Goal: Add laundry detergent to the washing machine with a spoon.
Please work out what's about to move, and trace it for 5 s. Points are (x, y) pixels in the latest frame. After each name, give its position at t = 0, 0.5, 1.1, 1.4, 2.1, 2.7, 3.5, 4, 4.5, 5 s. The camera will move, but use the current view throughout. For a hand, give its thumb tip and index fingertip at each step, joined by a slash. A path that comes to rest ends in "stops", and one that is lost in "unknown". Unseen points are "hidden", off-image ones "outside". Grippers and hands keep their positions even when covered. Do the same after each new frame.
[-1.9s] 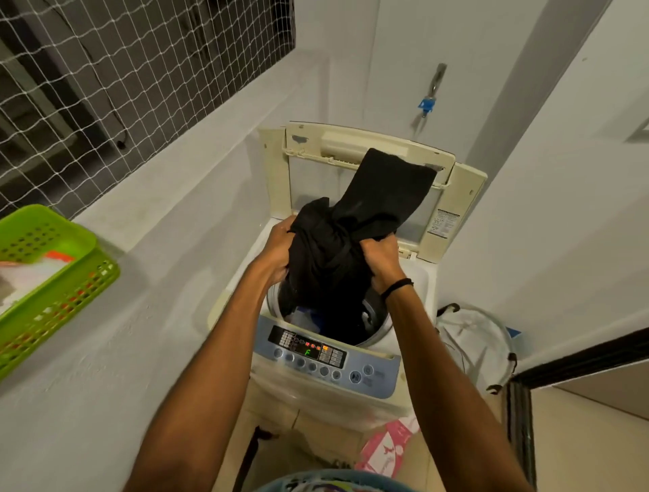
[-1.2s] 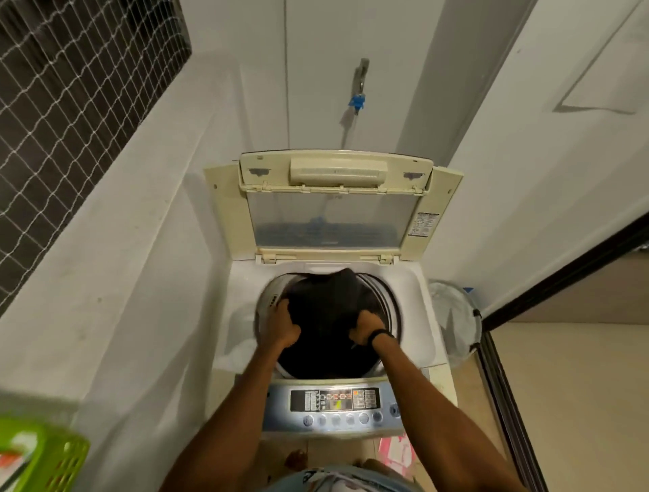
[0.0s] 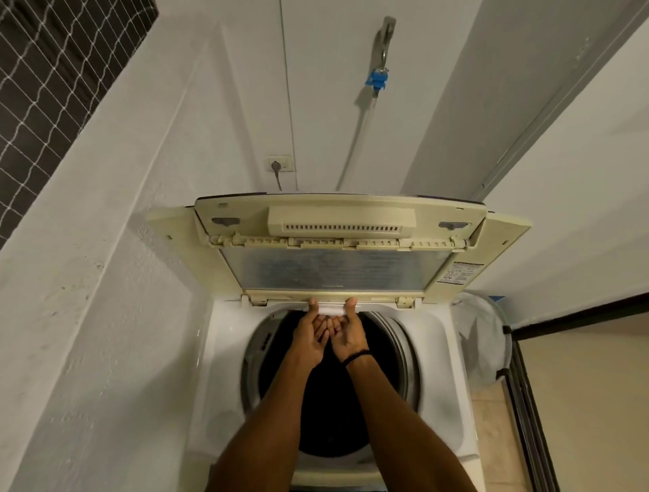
left hand: (320, 297)/(330, 309) (318, 314)/(323, 331) (285, 357)/(292, 369) (276, 374)/(287, 383) (251, 397)/(269, 401) outside unknown
right hand: (345, 296)/(330, 306) (345, 313)/(334, 326) (348, 367)/(340, 381) (339, 383)/(332, 395) (323, 401)/(314, 406) (149, 433)/(148, 426) outside outside outside outside

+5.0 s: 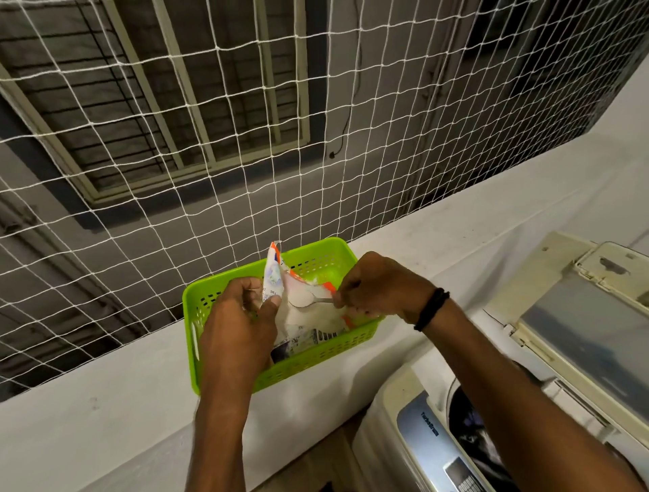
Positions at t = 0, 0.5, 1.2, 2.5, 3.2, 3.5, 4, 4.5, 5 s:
metal spoon: (312, 299) (411, 288) (611, 400) (573, 421) (577, 417) (587, 407) (546, 317) (372, 271) (306, 302)
left hand: (273, 292)/(265, 285) (399, 248)/(394, 239) (545, 372)/(565, 399) (535, 378)/(557, 416) (541, 378)/(560, 411) (538, 376)/(552, 411) (506, 346)/(526, 384) (378, 321)/(402, 330) (211, 284)/(247, 289)
right hand: (336, 299)/(341, 308) (470, 303)/(457, 312) (636, 422)/outside (593, 443)/(596, 445) (604, 432)/(592, 440) (620, 427)/(613, 426) (600, 344)/(606, 342) (423, 276)/(410, 275) (330, 292)/(320, 290)

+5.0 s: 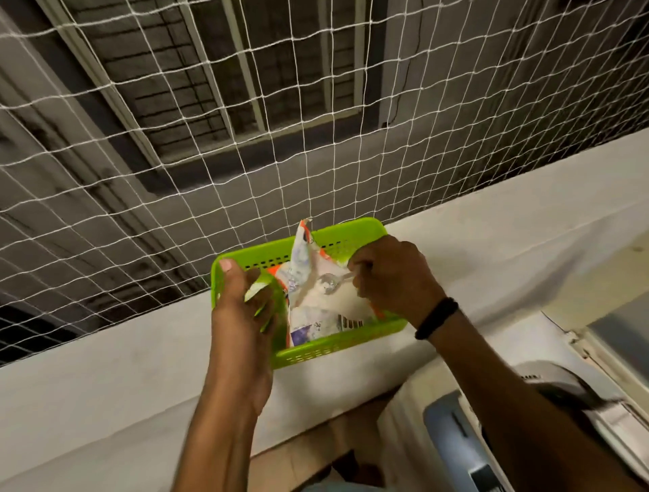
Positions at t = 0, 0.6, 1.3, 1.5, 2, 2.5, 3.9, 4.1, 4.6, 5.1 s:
metal spoon: (335, 281) (319, 301) (386, 273) (462, 280) outside outside (645, 340) (593, 284) (367, 280) (322, 281)
left hand: (231, 256)/(270, 264) (240, 244)/(291, 261) (290, 233)/(324, 223) (378, 221)/(423, 219) (579, 277)/(615, 308) (599, 376)/(604, 413) (580, 275)/(593, 297) (538, 244)/(555, 255) (277, 243)/(277, 244) (297, 280)/(294, 304)
right hand: (359, 275)/(349, 272) (341, 292)/(340, 301) (452, 277)/(435, 277) (540, 301)/(516, 292) outside outside outside (641, 318)/(627, 307) (400, 272)/(390, 278) (345, 275)/(345, 277)

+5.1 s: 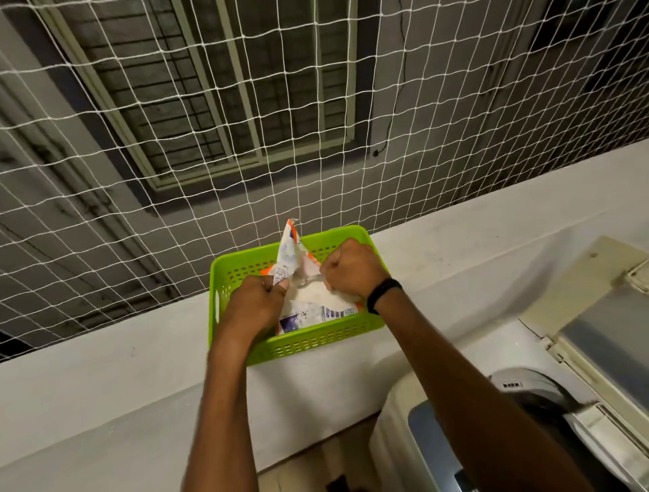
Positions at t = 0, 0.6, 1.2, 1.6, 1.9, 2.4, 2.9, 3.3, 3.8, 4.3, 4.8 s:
metal spoon: (309, 280) (316, 289) (351, 270) (443, 273) (553, 301) outside (642, 445) (636, 447) outside (606, 325) (436, 255)
left hand: (286, 279)/(283, 301) (298, 286)/(292, 284) (288, 245)/(278, 230) (409, 223)/(414, 225) (501, 239)/(515, 254) (595, 346)/(593, 381) (591, 389)/(591, 433) (584, 409)/(588, 435) (583, 397)/(578, 419) (540, 262)/(553, 283) (329, 189)/(361, 191)
right hand: (330, 274)/(330, 277) (342, 281)/(343, 290) (406, 274)/(387, 272) (513, 294)/(488, 288) (620, 340)/(598, 326) outside outside outside outside (646, 370)/(635, 356) (481, 277)/(468, 267)

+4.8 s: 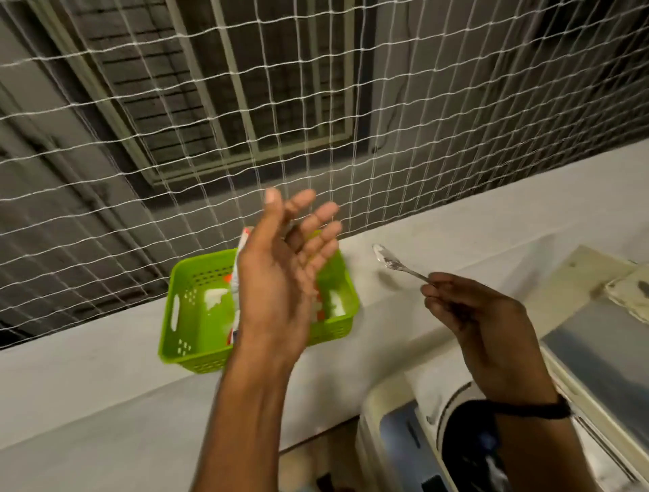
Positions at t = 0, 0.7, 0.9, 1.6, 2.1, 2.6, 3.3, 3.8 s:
metal spoon: (396, 265) (294, 290) (301, 290) (270, 300) (282, 283) (294, 270) (494, 302) (639, 423)
left hand: (268, 197)/(308, 199) (238, 291)/(235, 308) (234, 284)/(231, 299) (231, 287)/(229, 303) (237, 292)/(239, 279) (216, 235)/(205, 222) (454, 211)/(472, 222) (589, 325)/(594, 360)
right hand: (440, 289)/(428, 278) (315, 271)/(310, 269) (315, 275)/(320, 269) (292, 288)/(292, 289) (315, 275)/(309, 283) (339, 271)/(331, 269) (552, 335)/(538, 322) outside

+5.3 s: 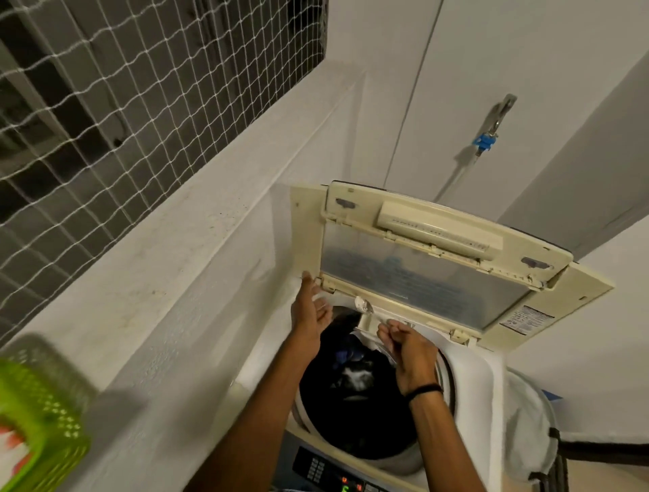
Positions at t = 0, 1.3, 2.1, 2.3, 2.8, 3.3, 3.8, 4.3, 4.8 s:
metal spoon: (369, 311) outside outside outside outside (167, 307) (345, 291) (394, 329) (391, 332)
left hand: (310, 273)/(327, 287) outside outside outside outside (15, 289)/(90, 279) (288, 251)/(312, 271) (352, 301)/(359, 327) (355, 304)/(361, 327)
right hand: (390, 331)/(388, 323) outside outside outside (44, 371)/(9, 392) (237, 295)/(219, 293) (382, 302)/(371, 297) (411, 347)/(404, 340) (405, 365)/(398, 340)

